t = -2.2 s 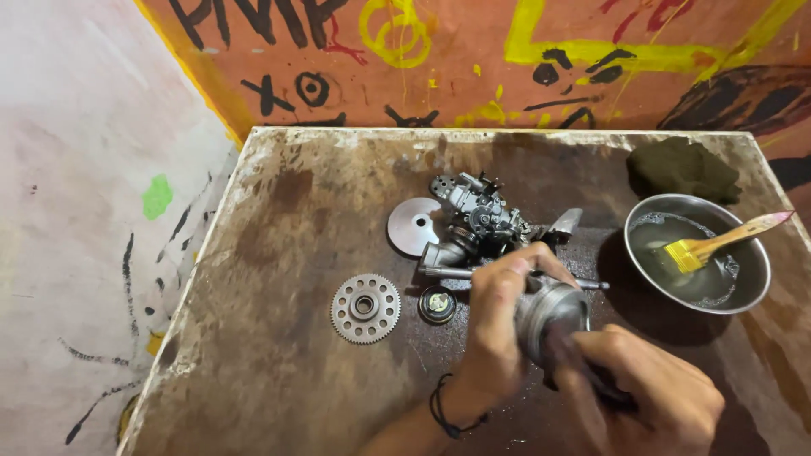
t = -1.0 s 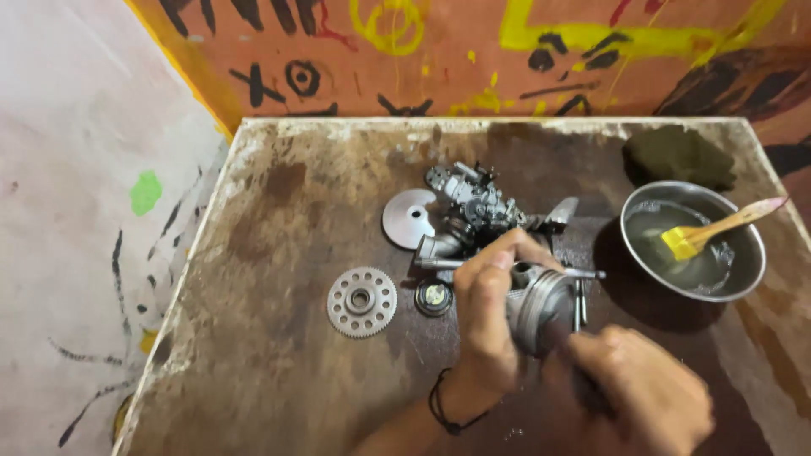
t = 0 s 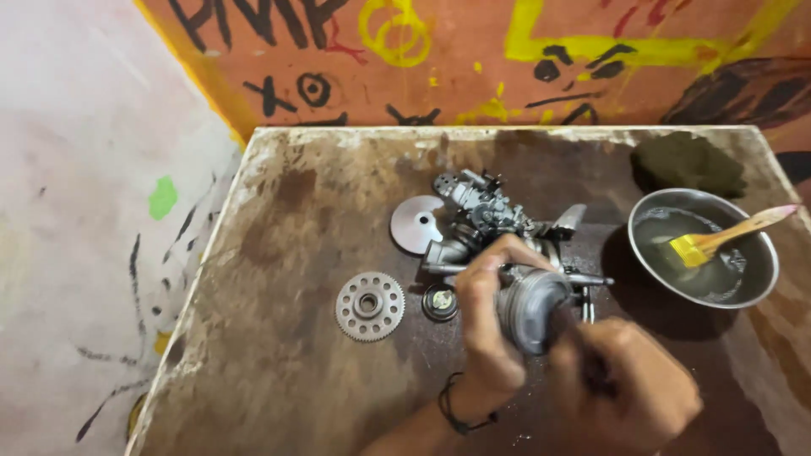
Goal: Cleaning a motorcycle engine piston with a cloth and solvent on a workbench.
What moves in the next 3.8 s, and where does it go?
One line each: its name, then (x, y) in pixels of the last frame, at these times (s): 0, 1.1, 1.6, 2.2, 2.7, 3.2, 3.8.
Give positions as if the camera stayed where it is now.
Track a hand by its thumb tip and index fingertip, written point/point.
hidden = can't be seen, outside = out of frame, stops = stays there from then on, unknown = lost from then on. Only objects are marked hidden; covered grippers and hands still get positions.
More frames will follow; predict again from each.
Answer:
silver engine piston: (535, 310) (534, 326) (537, 338) (557, 336) (577, 323) (583, 328) (593, 359)
small dark cleaning cloth: (583, 351) (578, 377) (609, 370) (630, 347) (650, 386) (650, 333) (669, 354)
left hand: (488, 261)/(547, 274) (483, 263)/(555, 291) (490, 272)/(569, 316) (528, 269)/(584, 312) (549, 280)/(572, 299) (562, 316)/(562, 301) (577, 358)/(583, 317)
right hand: (554, 328)/(569, 334) (582, 336)/(601, 341) (608, 339)/(622, 346) (630, 328)/(647, 321) (630, 350)/(641, 340) (641, 340)/(638, 342) (656, 354)/(651, 349)

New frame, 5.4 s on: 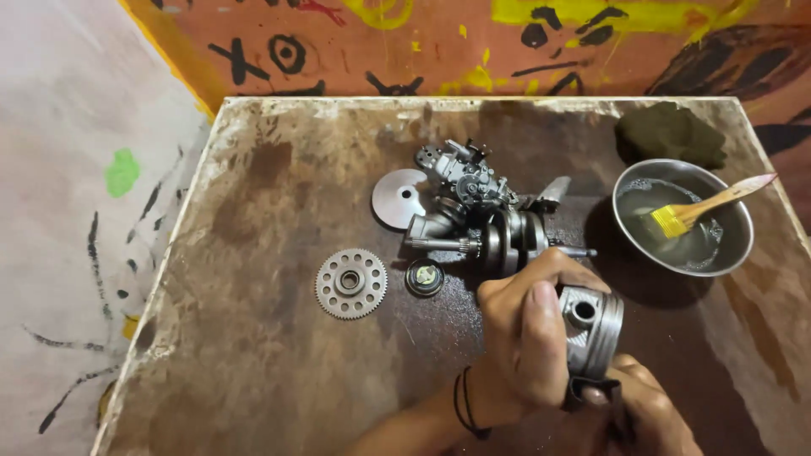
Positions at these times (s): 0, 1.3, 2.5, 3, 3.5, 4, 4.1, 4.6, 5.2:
silver engine piston: (588, 332) (576, 297) (555, 267) (553, 272) (577, 283) (568, 289) (573, 289) (555, 280) (557, 281)
small dark cleaning cloth: (606, 400) (635, 325) (588, 312) (604, 314) (607, 316) (612, 327) (614, 336) (584, 327) (584, 326)
left hand: (553, 291)/(593, 302) (521, 234)/(603, 285) (491, 210)/(574, 249) (490, 210)/(569, 246) (530, 218)/(587, 261) (527, 217)/(583, 264) (530, 217)/(585, 264) (500, 207)/(573, 257) (491, 211)/(575, 254)
right hand: (609, 415)/(625, 432) (637, 318)/(617, 310) (590, 306)/(599, 304) (584, 293)/(610, 310) (586, 317)/(619, 309) (589, 338)/(632, 315) (582, 340)/(625, 318) (580, 318)/(623, 311) (589, 327)/(631, 307)

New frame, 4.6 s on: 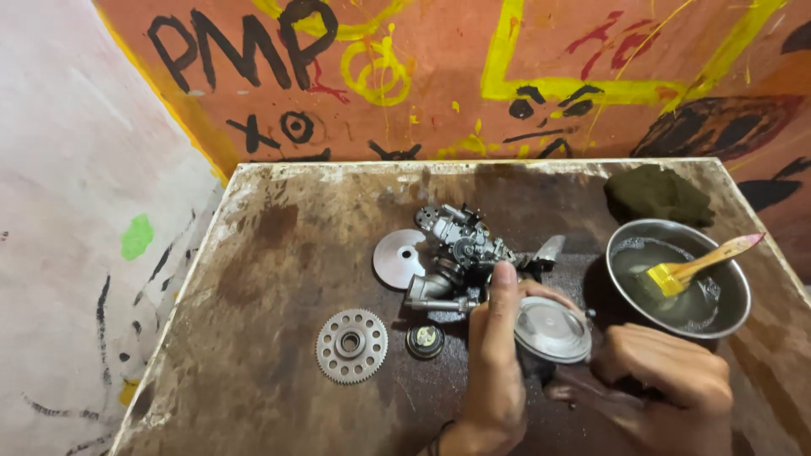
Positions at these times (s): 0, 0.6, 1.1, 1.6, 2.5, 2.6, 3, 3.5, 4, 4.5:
silver engine piston: (551, 336) (554, 337) (597, 339) (555, 350) (521, 342) (519, 339) (508, 333) (519, 324) (531, 318) (535, 329)
small dark cleaning cloth: (585, 383) (585, 382) (615, 387) (583, 382) (545, 382) (540, 373) (529, 369) (541, 333) (541, 338) (558, 336)
left hand: (496, 266)/(568, 312) (488, 270)/(569, 310) (538, 281)/(608, 302) (516, 293)/(571, 322) (470, 282)/(529, 319) (465, 280)/(524, 316) (463, 272)/(517, 308) (464, 270)/(522, 295) (485, 276)/(534, 308) (486, 264)/(546, 313)
right hand: (581, 374)/(622, 366) (591, 383)/(630, 362) (595, 378)/(668, 269) (562, 384)/(611, 285) (516, 360)/(583, 281) (510, 360)/(576, 282) (521, 351)/(562, 277) (541, 324)/(547, 252) (550, 319)/(551, 254) (571, 327)/(579, 260)

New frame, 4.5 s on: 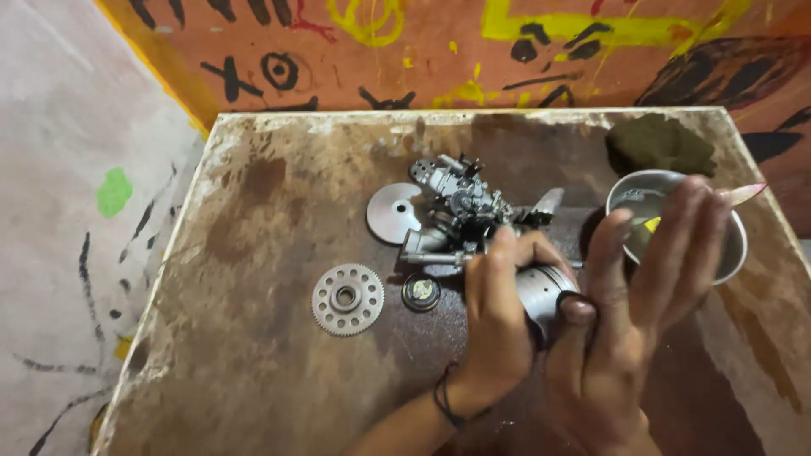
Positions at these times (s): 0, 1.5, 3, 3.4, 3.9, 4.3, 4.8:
silver engine piston: (545, 299) (510, 280) (491, 277) (492, 272) (496, 273) (481, 268) (495, 240)
small dark cleaning cloth: (573, 307) (601, 319) (505, 333) (511, 325) (508, 332) (498, 328) (500, 272)
left hand: (496, 232)/(556, 283) (462, 214)/(518, 255) (436, 217)/(496, 255) (434, 213)/(496, 250) (441, 211)/(499, 249) (430, 207)/(485, 244) (452, 183)/(496, 215)
right hand: (585, 297)/(600, 227) (630, 298)/(595, 281) (532, 360)/(516, 321) (529, 339)/(514, 308) (536, 340)/(516, 312) (525, 339)/(506, 308) (524, 292)/(508, 257)

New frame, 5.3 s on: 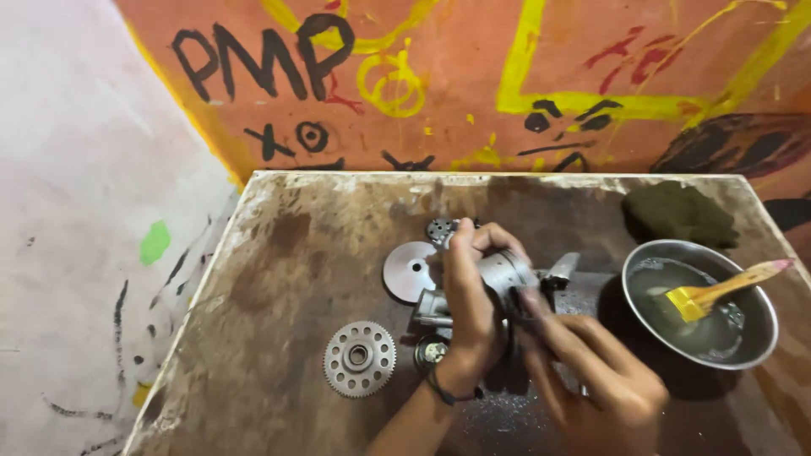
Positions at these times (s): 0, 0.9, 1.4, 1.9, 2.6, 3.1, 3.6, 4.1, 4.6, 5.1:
silver engine piston: (507, 281) (502, 285) (497, 276) (513, 287) (516, 284) (505, 276) (530, 294) (512, 286) (519, 290) (530, 292)
small dark cleaning cloth: (520, 317) (504, 308) hidden hidden hidden hidden hidden hidden hidden hidden
left hand: (463, 225)/(511, 264) (463, 225)/(511, 261) (459, 214)/(508, 255) (469, 226)/(521, 267) (476, 223)/(524, 263) (461, 215)/(509, 250) (481, 226)/(533, 272) (469, 220)/(522, 266) (476, 222)/(530, 270) (477, 220)/(535, 271)
right hand: (530, 339)/(534, 304) (521, 313)/(515, 289) (526, 336)/(510, 307) (524, 330)/(513, 296) (534, 323)/(524, 296) (531, 336)/(519, 302) (540, 336)/(538, 304) (530, 350)/(519, 309) (540, 351)/(529, 311) (544, 332)/(540, 308)

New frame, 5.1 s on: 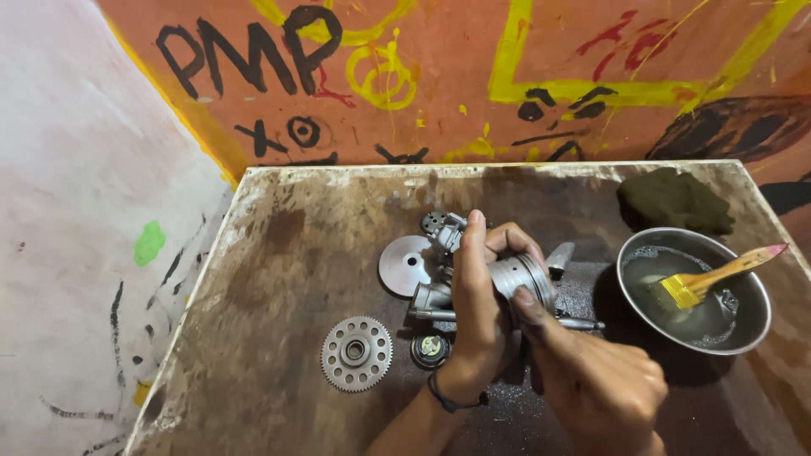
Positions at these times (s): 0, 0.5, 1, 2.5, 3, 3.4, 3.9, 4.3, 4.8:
silver engine piston: (521, 285) (506, 269) (522, 248) (520, 273) (511, 274) (503, 278) (514, 293) (511, 307) (516, 301)
small dark cleaning cloth: hidden (498, 290) (505, 267) (516, 298) (505, 306) (526, 315) (516, 338) (534, 336) (505, 366)
left hand: (467, 215)/(525, 264) (468, 227)/(511, 250) (469, 212)/(526, 241) (468, 221)/(526, 262) (458, 219)/(518, 262) (450, 216)/(508, 263) (469, 222)/(528, 277) (498, 219)/(529, 286) (490, 221)/(528, 275)
right hand: (534, 324)/(529, 301) (514, 305)/(505, 278) (522, 283)/(520, 262) (528, 307)/(523, 281) (524, 323)/(517, 295) (545, 319)/(538, 291) (543, 339)/(532, 316) (551, 347)/(519, 326) (551, 370)/(521, 347)

